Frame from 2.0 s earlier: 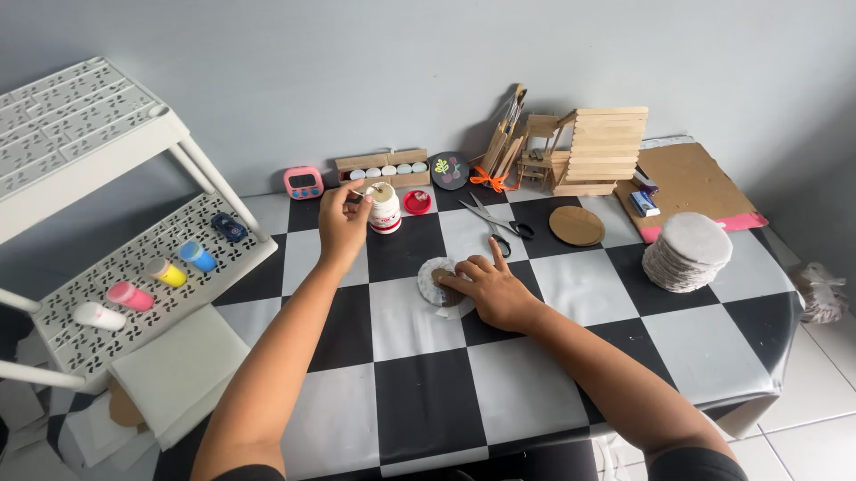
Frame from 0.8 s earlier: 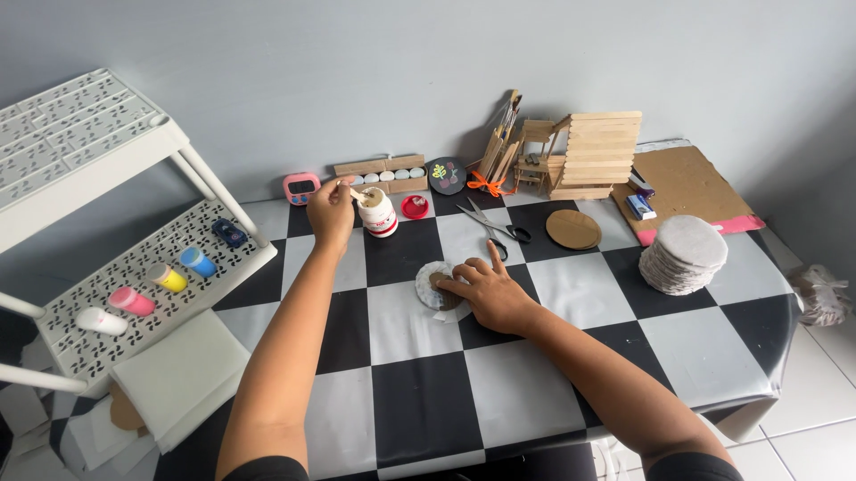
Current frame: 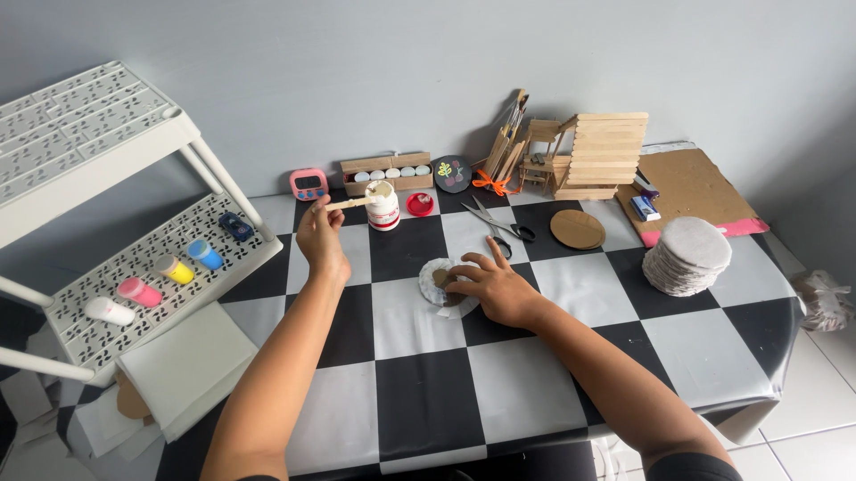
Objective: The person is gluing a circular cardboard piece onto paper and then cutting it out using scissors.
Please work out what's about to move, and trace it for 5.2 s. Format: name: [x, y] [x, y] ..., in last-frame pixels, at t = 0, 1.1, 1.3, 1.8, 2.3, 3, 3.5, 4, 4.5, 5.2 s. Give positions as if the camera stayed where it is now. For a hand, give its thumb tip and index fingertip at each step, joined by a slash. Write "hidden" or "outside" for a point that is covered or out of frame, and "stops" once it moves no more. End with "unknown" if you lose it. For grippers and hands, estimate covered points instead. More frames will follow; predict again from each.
wooden glue stick: [348, 203] [341, 190] [367, 180] [368, 188] [357, 185] [395, 256] [419, 273] [419, 283] [420, 281] [436, 293]
cardboard circle wrapped in white paper: [445, 285] [452, 280] [453, 281] [453, 279] [455, 278] [459, 267] stops
left hand: [320, 208]/[328, 198] [325, 183]/[324, 176] [354, 169]/[358, 159] [365, 179]/[365, 179] [336, 172]/[334, 172] [362, 247]/[371, 248] [402, 283]/[406, 273] [400, 301]/[407, 297] [402, 298]/[411, 289] [413, 308]/[419, 307]
right hand: [475, 287]/[449, 287] [473, 291]/[454, 279] [473, 291]/[455, 279] [474, 290]/[455, 279] [474, 290]/[457, 279] [477, 286]/[450, 274] [473, 279]/[462, 263] stops

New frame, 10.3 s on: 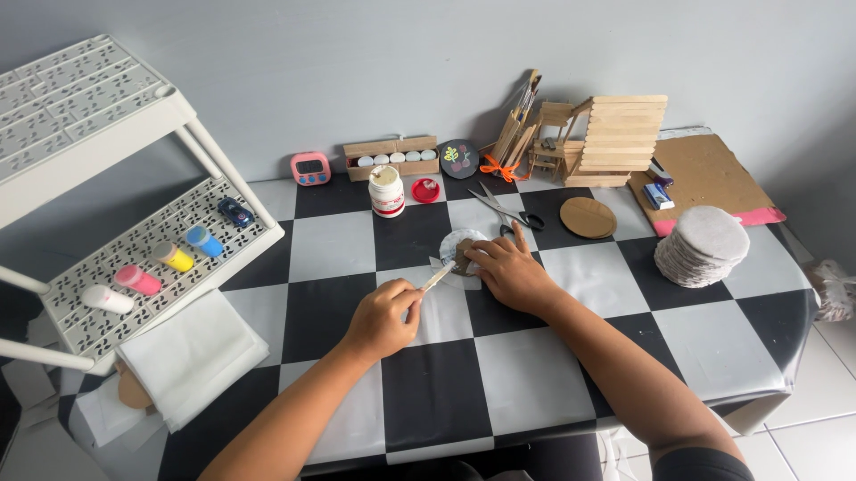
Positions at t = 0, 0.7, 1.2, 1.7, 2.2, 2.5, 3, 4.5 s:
wooden glue stick: [436, 277] [382, 218] [375, 173] stops
cardboard circle wrapped in white paper: [464, 255] [462, 257] [463, 258] [460, 261] [451, 265] stops
left hand: [413, 297]/[420, 299] [364, 238]/[370, 233] [359, 180]/[370, 176] [415, 296]/[433, 279] [432, 279]/[434, 275] [436, 280]/[435, 276] [437, 281]/[423, 234] [437, 298]/[439, 292]
right hand: [478, 272]/[469, 254] [477, 273]/[466, 251] [478, 275]/[467, 255] [480, 270]/[468, 262] [477, 274]/[452, 267] stops

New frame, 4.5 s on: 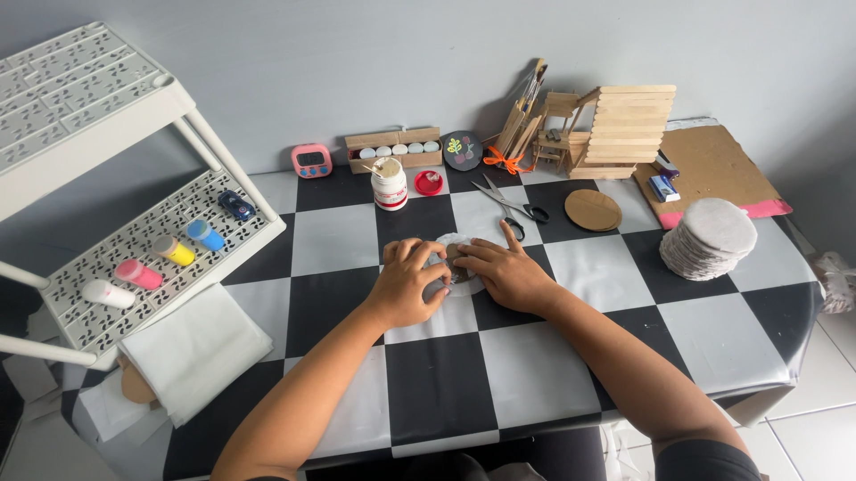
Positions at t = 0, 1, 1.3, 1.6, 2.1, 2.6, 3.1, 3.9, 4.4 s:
wooden glue stick: [374, 168] [374, 168] [374, 168] [374, 168] [374, 168] [374, 168] [368, 166] [402, 159] [411, 147]
cardboard circle wrapped in white paper: [456, 261] [452, 261] [451, 261] [451, 261] [449, 255] [439, 256] stops
left hand: [441, 290]/[442, 285] [442, 278]/[436, 257] [443, 277]/[432, 238] [444, 278]/[434, 234] [424, 260]/[424, 234] [361, 223]/[365, 228] [366, 224]/[376, 228] [387, 235]/[385, 226] [386, 234]/[385, 226]
right hand: [480, 271]/[457, 261] [471, 275]/[452, 268] [470, 273]/[451, 266] [471, 274]/[451, 265] [478, 258]/[474, 239] [455, 219]/[447, 207] [358, 180]/[353, 162] [410, 143]/[400, 150] [429, 128]/[417, 133]

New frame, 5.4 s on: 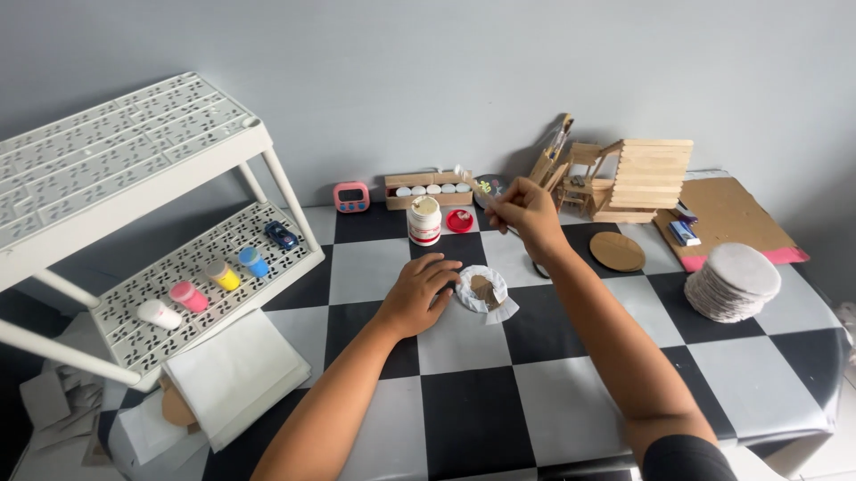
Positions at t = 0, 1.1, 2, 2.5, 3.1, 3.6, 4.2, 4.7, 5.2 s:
wooden glue stick: [500, 220] [506, 282] [502, 285] [503, 294] [500, 286] [503, 284] [502, 296] [498, 279] [499, 298]
left hand: [450, 289]/[457, 283] [453, 300]/[457, 283] [451, 300]/[467, 298] stops
right hand: [492, 203]/[498, 203] [525, 288]/[523, 284] [521, 289]/[522, 291] [523, 298]/[522, 296] [520, 293]/[521, 295] [526, 290]/[525, 290] [522, 299]/[523, 301] [519, 283]/[517, 285] [519, 301]/[519, 303]

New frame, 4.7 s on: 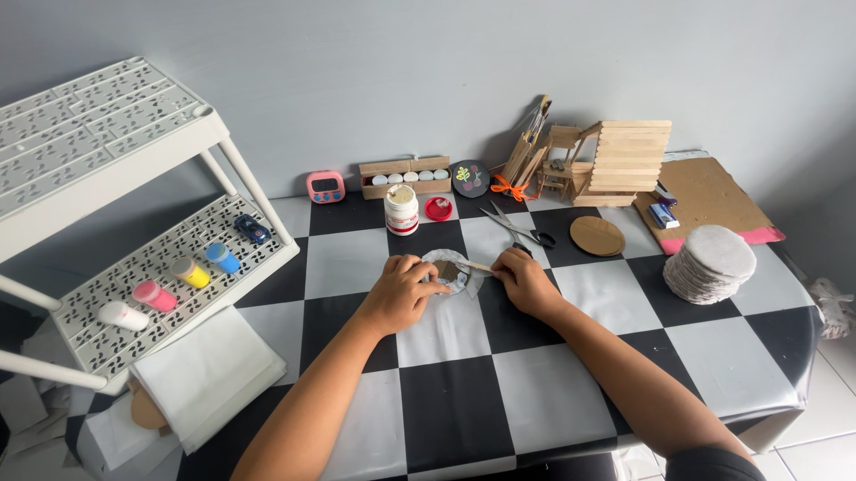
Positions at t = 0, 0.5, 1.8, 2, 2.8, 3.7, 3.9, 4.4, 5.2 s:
wooden glue stick: [477, 267] [479, 287] [478, 273] [480, 281] [489, 277] [478, 273] [483, 282] [483, 280] [476, 289]
right hand: [496, 272]/[495, 274] [497, 290]/[497, 291] [500, 280]/[500, 286] [501, 286]/[499, 293] [509, 280]/[508, 284] [500, 281]/[499, 284] [504, 287]/[501, 291] [506, 288]/[502, 291] [496, 294]/[496, 296]

